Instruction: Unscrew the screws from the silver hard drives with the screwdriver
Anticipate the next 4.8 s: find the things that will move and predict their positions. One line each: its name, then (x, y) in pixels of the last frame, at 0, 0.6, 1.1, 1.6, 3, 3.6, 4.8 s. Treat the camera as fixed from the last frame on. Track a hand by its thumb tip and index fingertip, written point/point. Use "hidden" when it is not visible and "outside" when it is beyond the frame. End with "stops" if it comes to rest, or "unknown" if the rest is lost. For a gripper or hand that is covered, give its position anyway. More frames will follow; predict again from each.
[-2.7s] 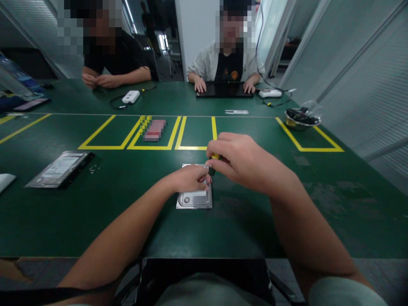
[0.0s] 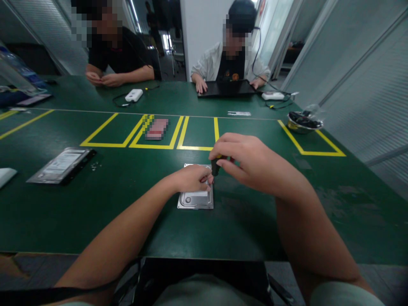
silver hard drive: (196, 191) (196, 191) (196, 191) (196, 191) (196, 192) (198, 187) (199, 183)
left hand: (208, 188)/(207, 184) (208, 188)/(207, 185) (208, 188)/(206, 184) (208, 188)/(207, 184) (208, 189)/(209, 183) (195, 217)/(205, 166) (199, 211)/(207, 163)
right hand: (223, 160)/(213, 164) (220, 161)/(214, 163) (221, 160)/(213, 161) (222, 159)/(214, 161) (212, 161)/(215, 156) (213, 161)/(211, 158) (221, 158)/(216, 155)

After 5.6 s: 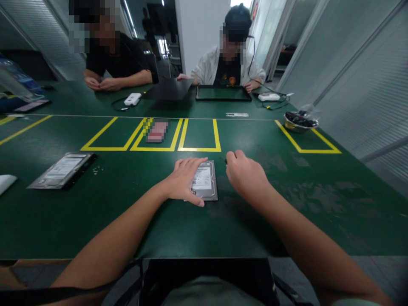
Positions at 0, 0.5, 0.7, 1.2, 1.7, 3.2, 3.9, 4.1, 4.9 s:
black and yellow screwdriver: (226, 162) (235, 167) (237, 166) (236, 171) (239, 176) stops
left hand: (203, 206)/(207, 159) (202, 207)/(207, 159) (202, 204)/(207, 159) (201, 205)/(205, 159) (194, 177)/(197, 158) (116, 175)/(105, 177) (110, 172)/(106, 171) (111, 172)/(107, 174) (159, 158)/(160, 159)
right hand: (232, 163)/(230, 163) (237, 177)/(236, 171) (239, 178)/(238, 174) (235, 178)/(232, 174) (203, 202)/(198, 193) (203, 204)/(197, 198) (203, 205)/(197, 198) (203, 205)/(197, 198) (203, 202)/(197, 198)

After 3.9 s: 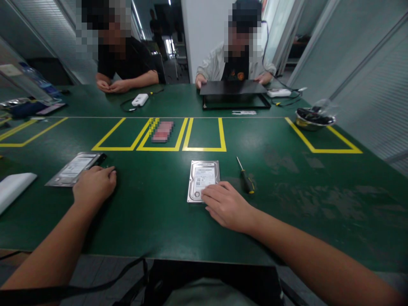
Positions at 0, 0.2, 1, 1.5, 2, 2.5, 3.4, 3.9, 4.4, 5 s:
small metal screw: hidden hidden (164, 163) (189, 162) (194, 164) (191, 167) (193, 187) (187, 197) (190, 199) (190, 200)
left hand: (117, 172)/(114, 170) (118, 171)/(115, 174) (162, 158)/(164, 160) (185, 158)/(185, 163) (189, 158)/(190, 165) (190, 167)/(190, 170) (193, 188)/(192, 190) (187, 197)/(185, 200) (189, 200)/(188, 201) (189, 201)/(190, 201)

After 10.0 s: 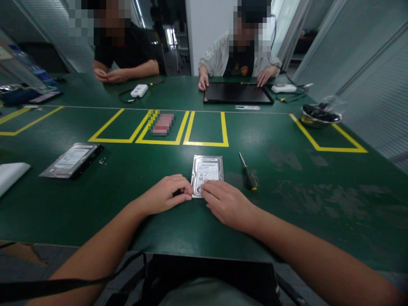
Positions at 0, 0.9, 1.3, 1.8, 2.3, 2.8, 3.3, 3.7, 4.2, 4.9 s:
black and yellow screwdriver: (248, 173) (248, 173) (248, 173) (248, 173) (245, 164) (244, 168) (247, 166) (258, 159) (259, 147) (203, 162)
right hand: (208, 204)/(199, 194) (208, 204)/(199, 194) (208, 205)/(200, 194) (208, 205)/(200, 194) (246, 175)/(248, 172) (246, 181)/(247, 175) (251, 171)/(252, 167) (260, 159)/(260, 154) (270, 137)/(270, 129) (205, 158)/(214, 133)

